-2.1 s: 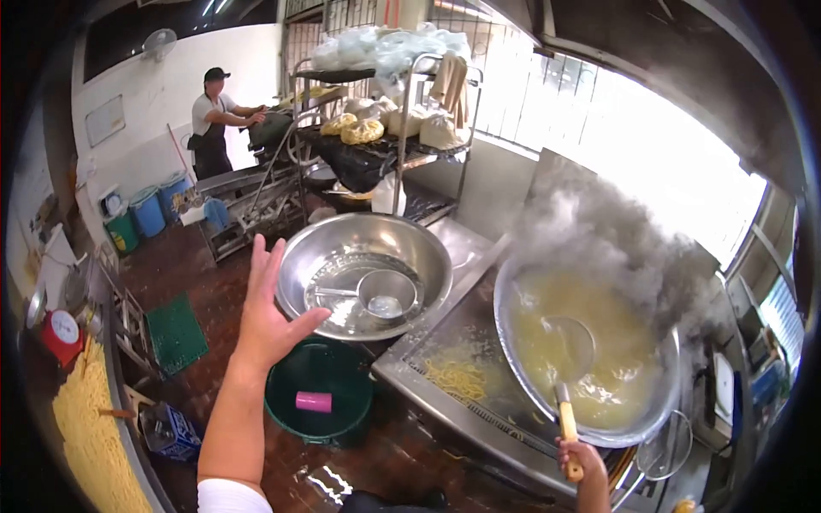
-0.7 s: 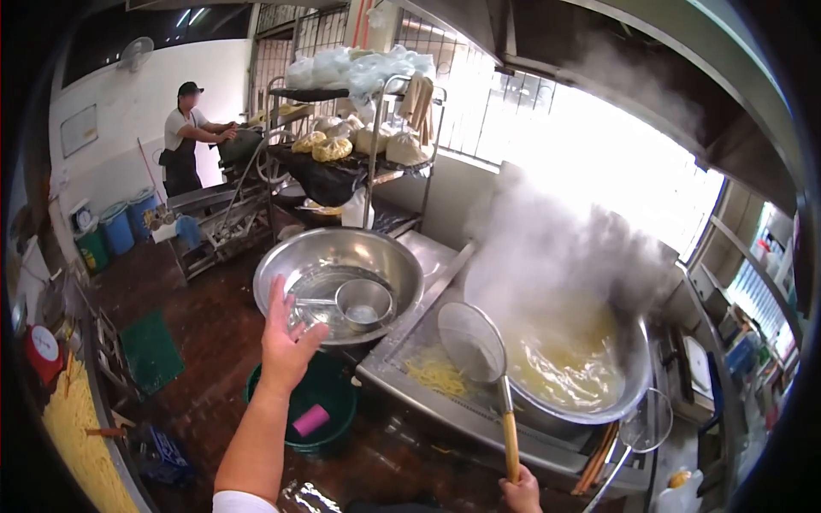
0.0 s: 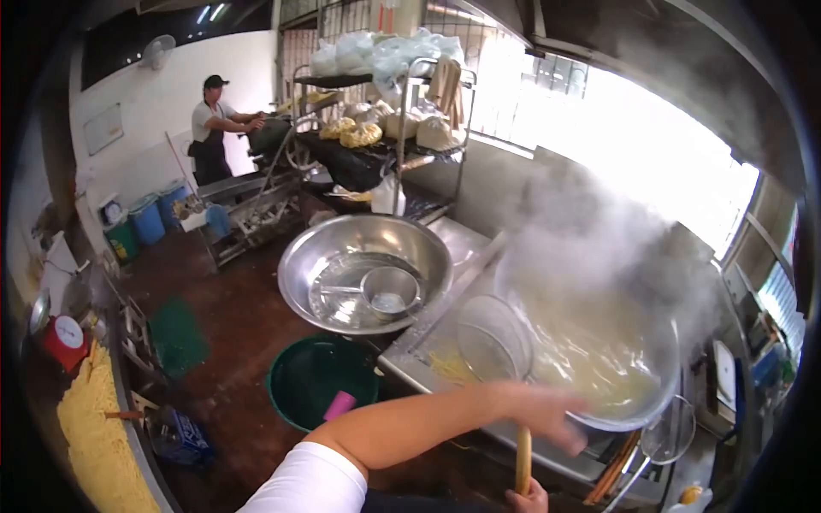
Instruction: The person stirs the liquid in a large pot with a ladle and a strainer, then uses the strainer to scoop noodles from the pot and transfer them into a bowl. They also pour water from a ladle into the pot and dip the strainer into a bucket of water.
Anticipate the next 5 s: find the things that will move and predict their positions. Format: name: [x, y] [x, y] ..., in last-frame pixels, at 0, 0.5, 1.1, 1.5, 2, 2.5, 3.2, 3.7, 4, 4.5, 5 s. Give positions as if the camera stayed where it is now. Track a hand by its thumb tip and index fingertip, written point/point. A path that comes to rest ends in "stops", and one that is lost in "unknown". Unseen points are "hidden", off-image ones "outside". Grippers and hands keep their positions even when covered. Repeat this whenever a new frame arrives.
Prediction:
wire mesh strainer with wooden handle: [520, 385] [516, 375] [617, 325] [662, 335] [602, 321] [569, 337] [547, 369] [536, 375] [531, 372] [529, 368] [538, 355]
left hand: [569, 451]/[582, 404] [334, 502]/[325, 502] [367, 451]/[358, 457] [359, 485]/[351, 494] [383, 481]/[372, 483] [352, 485]/[346, 490] [321, 488]/[316, 493] [327, 481]/[323, 486] [327, 482]/[323, 488] [338, 476]/[332, 483] [325, 486]/[322, 491]
right hand: [512, 488]/[520, 476] [517, 485]/[521, 474] [598, 411]/[599, 407] [645, 379]/[640, 382] [593, 351]/[594, 352] [576, 385]/[576, 387] [532, 461]/[537, 451] [531, 477]/[539, 465] [527, 472]/[532, 464] stops

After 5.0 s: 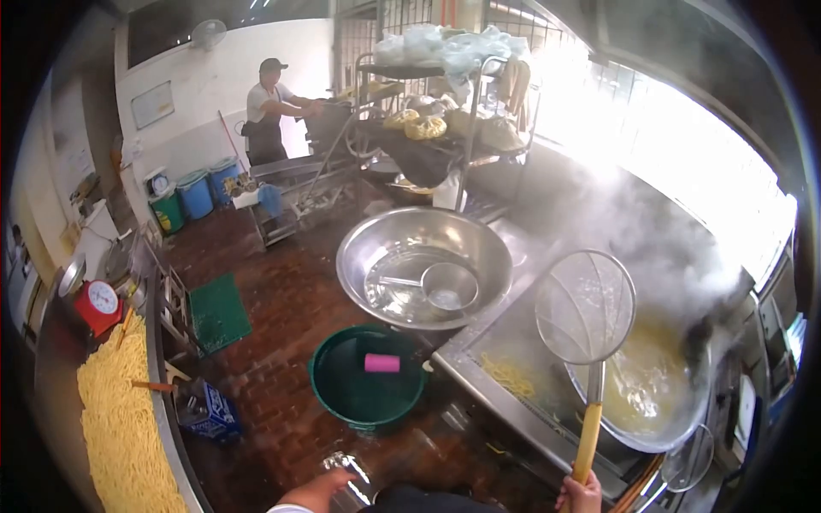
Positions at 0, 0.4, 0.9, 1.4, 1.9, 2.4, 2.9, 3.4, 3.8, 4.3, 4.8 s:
wire mesh strainer with wooden handle: [597, 367] [600, 371] [695, 356] [670, 373] [630, 368] [605, 375] [596, 389] [590, 384] [586, 376] [591, 385] [641, 383]
left hand: [355, 475]/[350, 480] [368, 465]/[364, 467] [373, 466]/[364, 474] [382, 479]/[375, 486] [383, 484]/[376, 489] [366, 476]/[361, 481] [363, 479]/[360, 484] [362, 479]/[357, 483] [361, 480]/[355, 486] [370, 475]/[366, 478] unknown
right hand: [571, 477]/[574, 472] [569, 475]/[575, 470] [662, 415]/[665, 413] [652, 397]/[651, 407] [625, 410]/[627, 409] [616, 434]/[609, 431] [574, 467]/[573, 460] [556, 476]/[564, 466] [563, 477]/[571, 469] [569, 485]/[576, 475] unknown

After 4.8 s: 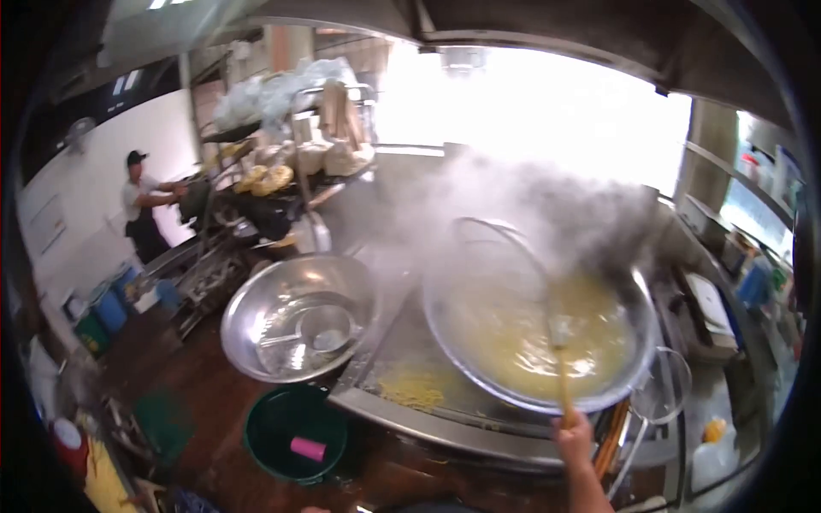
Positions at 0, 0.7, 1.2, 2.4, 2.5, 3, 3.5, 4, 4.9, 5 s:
wire mesh strainer with wooden handle: [554, 350] [608, 319] [553, 350] [487, 389] [483, 385] [482, 382] [561, 335] [630, 317] [514, 388] [503, 387]

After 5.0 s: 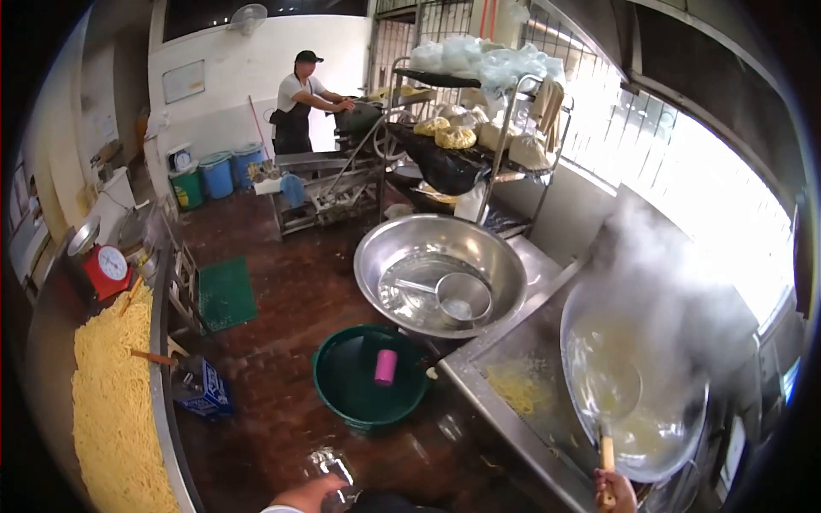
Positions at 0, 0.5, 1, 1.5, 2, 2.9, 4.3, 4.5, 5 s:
wire mesh strainer with wooden handle: [604, 421] [582, 416] [584, 411] [571, 396] [566, 405] [555, 391] [526, 394] [525, 394] [530, 386]
left hand: [350, 482]/[342, 488] [341, 474]/[335, 478] [331, 486]/[327, 491] [348, 426]/[342, 433] [339, 413]/[335, 415] [467, 509]/[472, 503] [456, 483]/[455, 479] [453, 484]/[453, 479] [459, 487]/[462, 484]
right hand: [603, 469]/[603, 474] [540, 484]/[540, 481] [525, 488]/[533, 483] [508, 480]/[517, 477] [510, 490]/[522, 489] [495, 473]/[500, 473] outside [493, 483]/[477, 489] [471, 445]/[479, 442]

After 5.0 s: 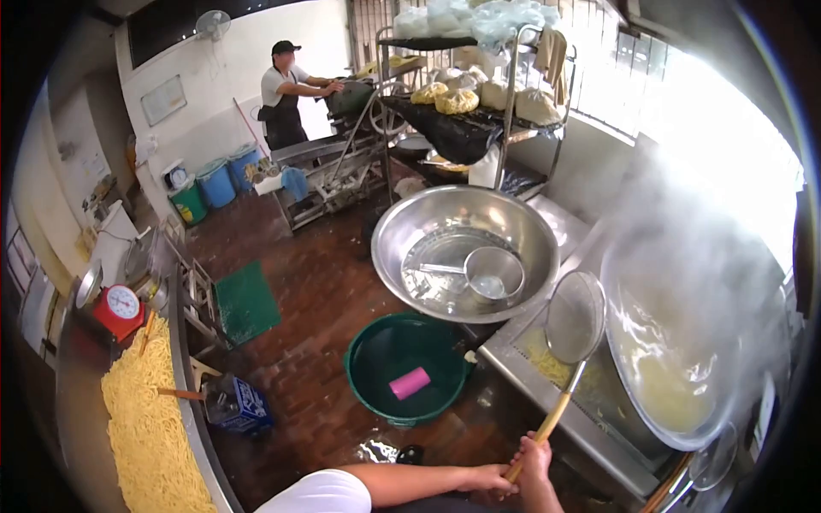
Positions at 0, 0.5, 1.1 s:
wire mesh strainer with wooden handle: [579, 368] [616, 382] [605, 375]
left hand: [515, 485]/[517, 479] [387, 441]/[377, 447] [409, 425]/[402, 431]
right hand: [523, 438]/[530, 433] [571, 468]/[579, 461] [559, 470]/[568, 463]

